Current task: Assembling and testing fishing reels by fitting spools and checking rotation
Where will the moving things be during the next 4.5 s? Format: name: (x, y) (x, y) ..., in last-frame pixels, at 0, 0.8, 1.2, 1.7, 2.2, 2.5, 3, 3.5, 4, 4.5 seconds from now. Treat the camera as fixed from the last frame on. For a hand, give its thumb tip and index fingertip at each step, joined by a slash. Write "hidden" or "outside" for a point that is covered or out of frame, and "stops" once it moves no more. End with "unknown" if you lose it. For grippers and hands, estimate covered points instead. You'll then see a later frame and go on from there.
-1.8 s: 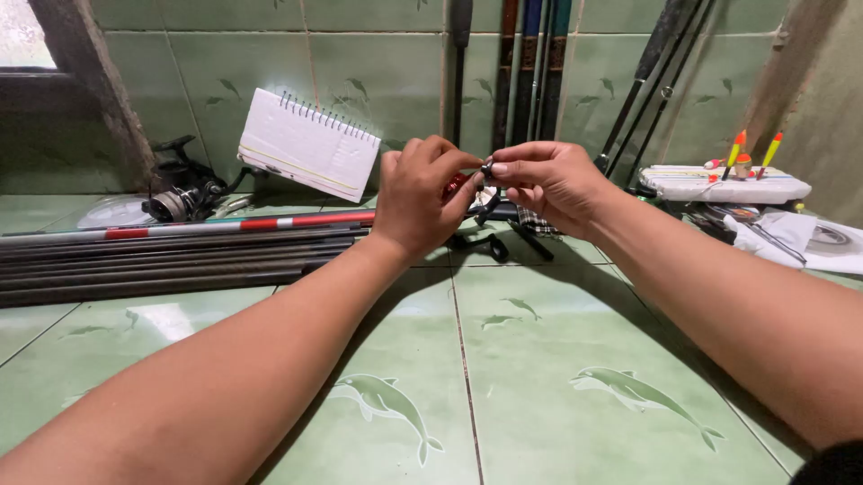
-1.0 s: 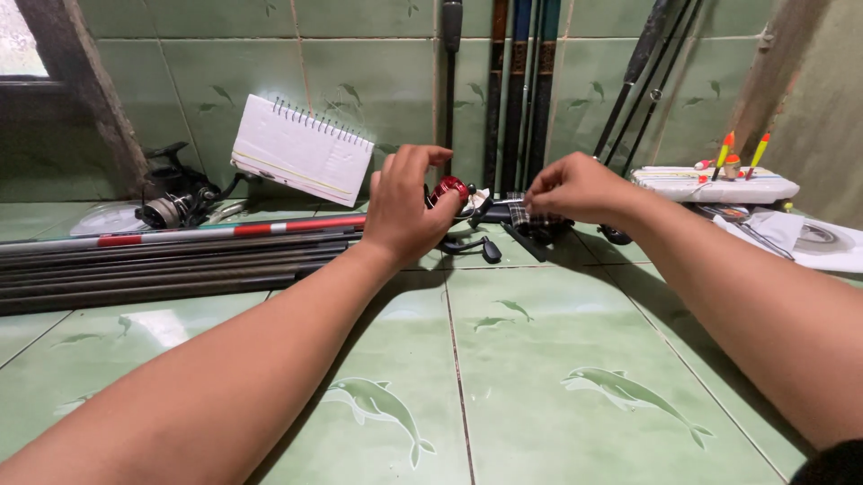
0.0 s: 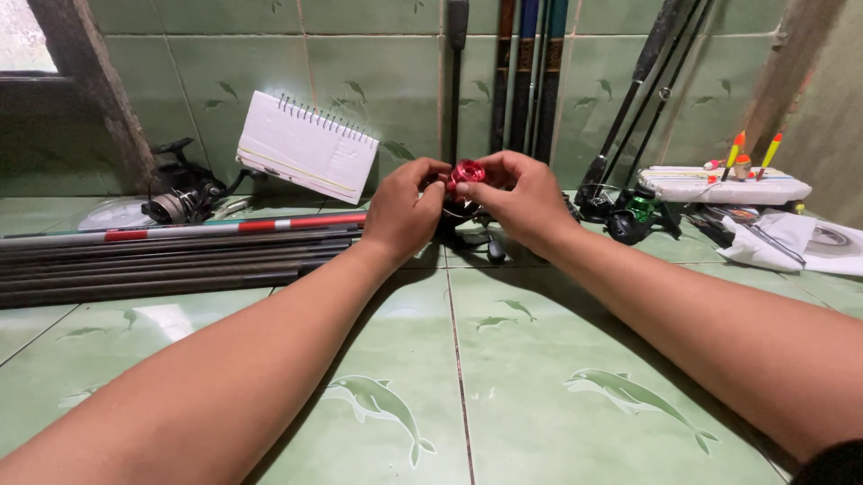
red metal spool: (467, 176) (511, 140) (515, 139) (580, 158) (595, 225) stops
black spinning reel body: (461, 222) (470, 203) stops
small silver washer: hidden hidden hidden hidden hidden hidden hidden (444, 196) (452, 177) (473, 159)
left hand: (438, 188)/(450, 172) (502, 181)/(496, 137) (507, 182)/(499, 140) (562, 177)/(558, 147) (586, 227)/(579, 222) (567, 201)/(566, 198) (448, 172)/(448, 167) (431, 197)/(435, 194) (443, 185)/(442, 178) (469, 162)/(466, 162)
right hand: (454, 192)/(463, 167) (533, 126)/(507, 157) (533, 126)/(512, 154) (593, 169)/(584, 149) (607, 244)/(602, 224) (605, 196)/(594, 177) (472, 195)/(468, 183) (450, 205)/(445, 194) (455, 192)/(455, 178) (478, 174)/(478, 159)

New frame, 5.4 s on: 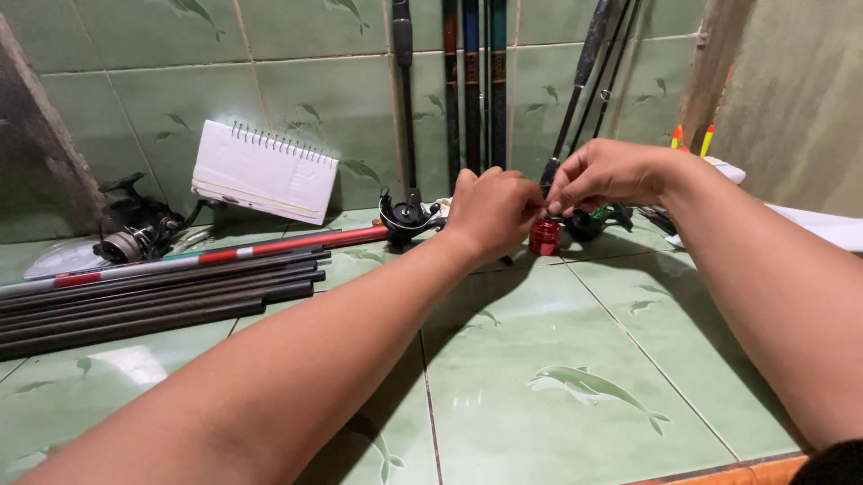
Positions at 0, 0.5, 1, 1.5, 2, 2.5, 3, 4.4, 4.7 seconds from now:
left hand: (532, 210)/(529, 217) (538, 220)/(537, 229) (533, 222)/(540, 230) (518, 215)/(524, 221) (411, 184)/(412, 180) (413, 180)/(410, 180) (474, 213)/(474, 219) (516, 222)/(511, 230) (535, 226)/(530, 238)
right hand: (555, 214)/(551, 204) (556, 229)/(552, 214) (554, 231)/(553, 220) (540, 213)/(540, 204) (456, 196)/(446, 188) (502, 190)/(498, 182) (502, 237)/(497, 228) (553, 232)/(551, 222) (556, 237)/(548, 234)

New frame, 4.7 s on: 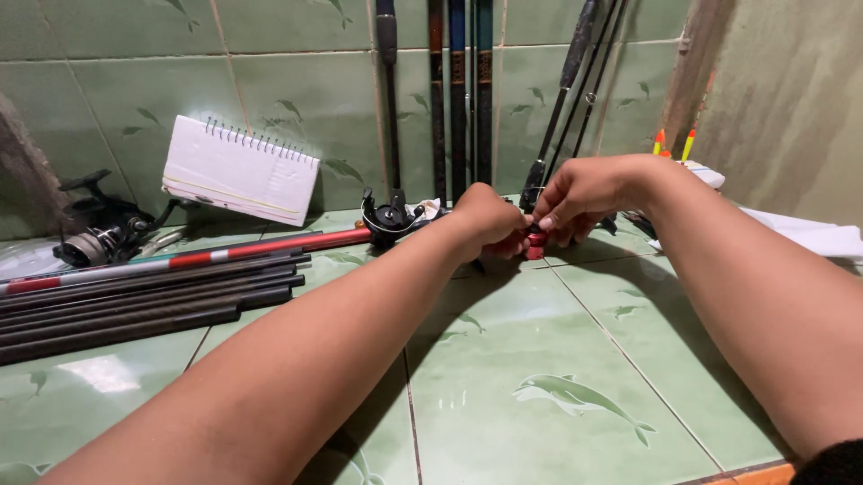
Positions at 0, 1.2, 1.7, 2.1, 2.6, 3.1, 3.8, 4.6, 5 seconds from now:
red metal spool: (534, 244) (660, 255) (632, 256) stops
black spinning reel body: (392, 222) (392, 222) (392, 222) (392, 222) (372, 220) (368, 216) (354, 204) stops
black drag knob: (535, 228) (662, 233) (634, 236) stops
left hand: (524, 222)/(520, 233) (648, 219)/(637, 238) (555, 176)/(548, 187) (392, 157)/(395, 158) (350, 223)/(356, 215) (385, 241)/(362, 228) (391, 231)/(364, 184) (369, 183)/(368, 181) (356, 178)/(364, 183)
right hand: (544, 232)/(536, 230) (693, 240)/(686, 237) (585, 175)/(585, 172) (456, 184)/(454, 178) (412, 201)/(394, 199) (415, 240)/(405, 230) (395, 228)/(388, 207) (394, 219)/(387, 198) (394, 219)/(402, 189)

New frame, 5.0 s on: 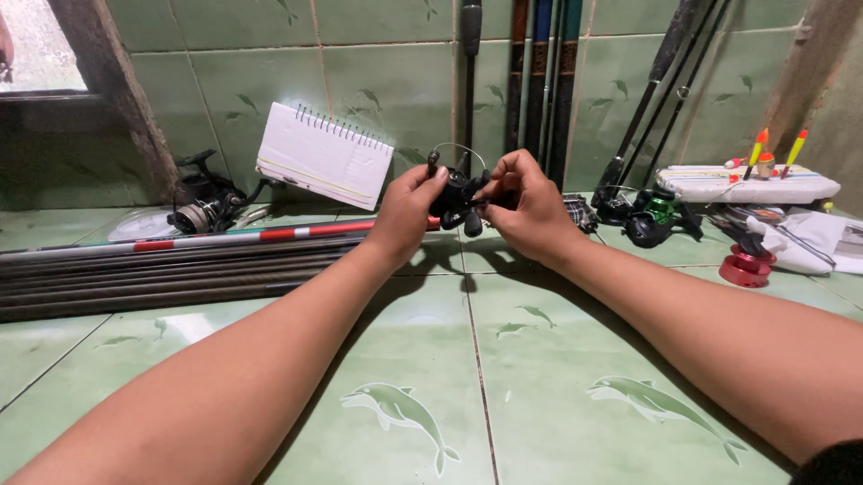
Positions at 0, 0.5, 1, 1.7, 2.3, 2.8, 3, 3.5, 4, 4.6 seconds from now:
black spinning reel body: (457, 197) (449, 195) (451, 187) (470, 156) (450, 160) (465, 163) (465, 166) (459, 166) (454, 175) (451, 177)
left hand: (444, 166)/(450, 170) (430, 168)/(431, 165) (443, 193)/(456, 177) (461, 184)/(443, 172) (432, 167)/(448, 179) (443, 169)/(457, 185) (443, 166)/(455, 181) (438, 178)/(449, 180) (442, 189)/(450, 178) (437, 198)/(440, 184)
right hand: (481, 209)/(492, 178) (476, 215)/(481, 147) (475, 212)/(485, 148) (488, 182)/(506, 142) (481, 170)/(473, 158) (483, 172)/(482, 177) (484, 175)/(483, 177) (476, 176)/(479, 163) (463, 192)/(471, 176) (467, 190)/(473, 179)

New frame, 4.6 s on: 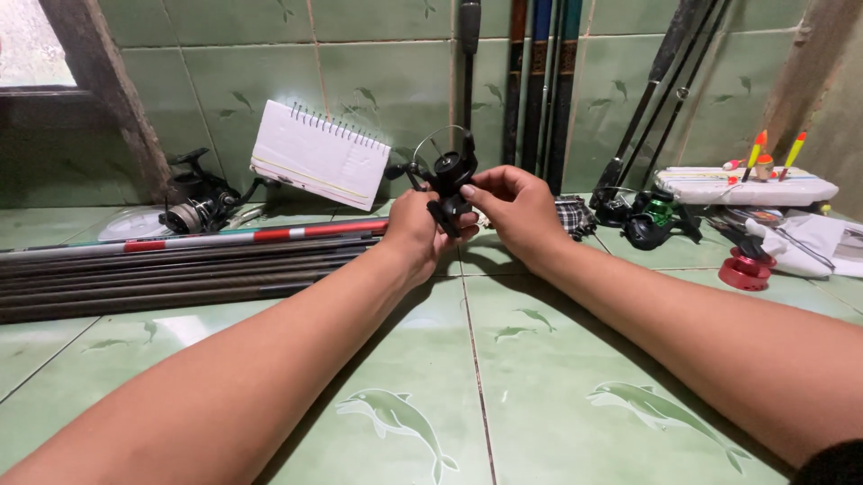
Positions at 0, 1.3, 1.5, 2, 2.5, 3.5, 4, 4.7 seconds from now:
left hand: (437, 199)/(440, 185) (436, 210)/(449, 199) stops
right hand: (467, 192)/(473, 181) (461, 206)/(469, 189) (465, 204)/(474, 196) (464, 207)/(470, 190) (468, 202)/(474, 195) (463, 213)/(465, 193) stops

